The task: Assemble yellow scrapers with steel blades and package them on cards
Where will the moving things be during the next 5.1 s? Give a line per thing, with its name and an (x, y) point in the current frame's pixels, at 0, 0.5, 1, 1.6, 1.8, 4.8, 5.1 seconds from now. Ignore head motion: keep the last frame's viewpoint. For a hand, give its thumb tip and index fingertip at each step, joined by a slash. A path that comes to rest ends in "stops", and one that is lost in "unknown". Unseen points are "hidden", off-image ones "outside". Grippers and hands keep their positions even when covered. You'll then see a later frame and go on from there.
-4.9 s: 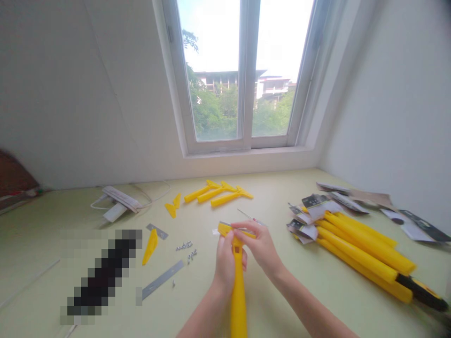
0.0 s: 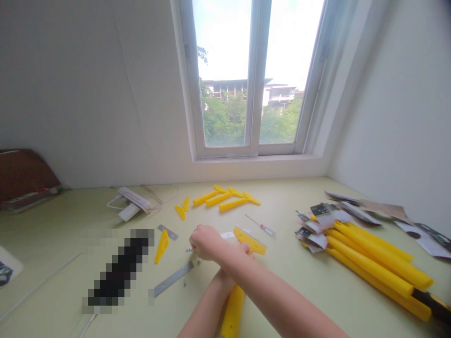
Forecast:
small metal nut: hidden (188, 249) (226, 228) (246, 235) (246, 235) hidden hidden
right hand: (187, 245)/(187, 237) (185, 256)/(183, 246) (228, 229)/(225, 231) (249, 236)/(246, 235) (249, 236)/(246, 234) (198, 258)/(194, 261) (203, 245)/(202, 245)

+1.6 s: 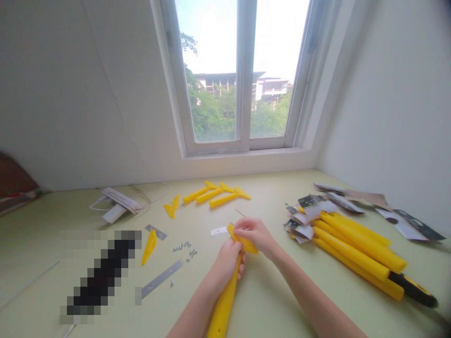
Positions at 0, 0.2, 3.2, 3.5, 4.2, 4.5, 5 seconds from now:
small metal nut: hidden hidden (188, 251) (188, 246) (243, 235) (243, 236) hidden
right hand: (237, 231)/(235, 231) (238, 232)/(235, 230) (187, 257)/(183, 259) (191, 243)/(190, 244) (245, 238)/(243, 238) (245, 238)/(242, 238) (245, 236)/(243, 229)

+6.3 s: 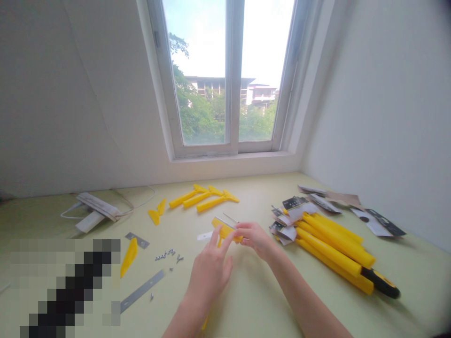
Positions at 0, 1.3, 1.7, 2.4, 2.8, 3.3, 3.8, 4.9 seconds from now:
yellow scraper with steel blade: (224, 240) (222, 240) (207, 263) (199, 256) (204, 257) (216, 266) (216, 267) (205, 256)
small metal screw: hidden hidden hidden hidden (245, 216) (227, 224) (228, 225) hidden
left hand: (226, 256)/(234, 232) (221, 251)/(230, 232) (214, 232)/(209, 219) (204, 228)/(200, 212) (212, 232)/(208, 218) (225, 242)/(222, 227) (226, 244)/(222, 229) (210, 232)/(205, 222)
right hand: (234, 234)/(232, 234) (235, 226)/(231, 227) (224, 237)/(218, 237) (190, 252)/(187, 249) (243, 218)/(242, 221) (231, 226)/(227, 229) (231, 227)/(229, 229) (247, 217)/(242, 216)

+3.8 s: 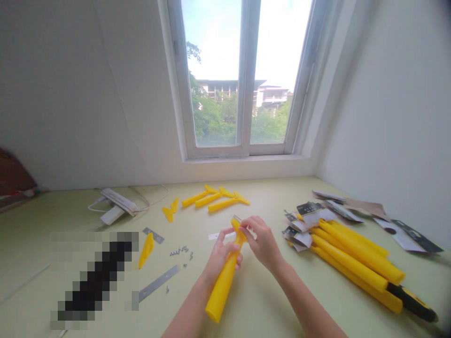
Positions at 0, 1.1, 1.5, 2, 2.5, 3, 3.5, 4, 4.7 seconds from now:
yellow scraper with steel blade: (228, 267) (217, 255) (217, 255) (217, 255) (219, 256) stops
left hand: (239, 245)/(235, 230) (223, 232)/(217, 222) (223, 231)/(217, 221) (223, 231)/(217, 221) (226, 232)/(219, 222) stops
right hand: (244, 228)/(242, 230) (260, 220)/(255, 218) (258, 222)/(252, 220) (258, 222)/(252, 221) (258, 222)/(251, 219) (258, 222)/(252, 220) (259, 221)/(254, 219) (258, 222)/(253, 221) (257, 220)/(254, 213)

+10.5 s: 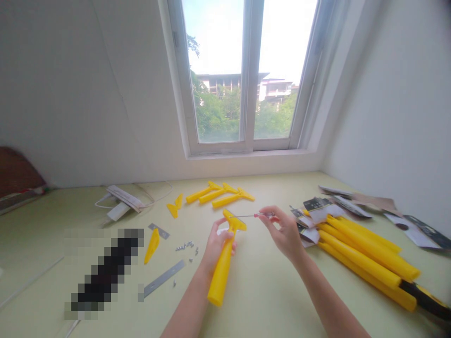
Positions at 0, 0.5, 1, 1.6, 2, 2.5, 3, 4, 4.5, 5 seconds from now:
yellow scraper with steel blade: (225, 255) (225, 256) (222, 250) (225, 253) (208, 246) (206, 247) (210, 248) (217, 249) (217, 250) (224, 256)
small clear-handled screwdriver: (257, 215) (257, 216) (262, 212) (253, 225) (256, 227) (256, 227) (256, 227) (256, 227) (256, 227) hidden
small metal screw: hidden hidden hidden hidden hidden hidden hidden (229, 241) (228, 241) (245, 225)
left hand: (233, 231)/(227, 219) (234, 233)/(228, 218) (228, 228)/(222, 218) (236, 234)/(229, 219) (217, 224)/(214, 211) (217, 224)/(214, 210) (221, 226)/(219, 213) (230, 232)/(224, 220) (227, 231)/(223, 219) (235, 242)/(231, 225)
right hand: (263, 216)/(260, 214) (261, 217)/(262, 216) (263, 215)/(266, 216) (257, 228)/(254, 230) (207, 256)/(200, 243) (201, 242)/(198, 238) (217, 253)/(208, 240) (235, 248)/(230, 249) (233, 247)/(231, 250) (250, 227)/(247, 229)

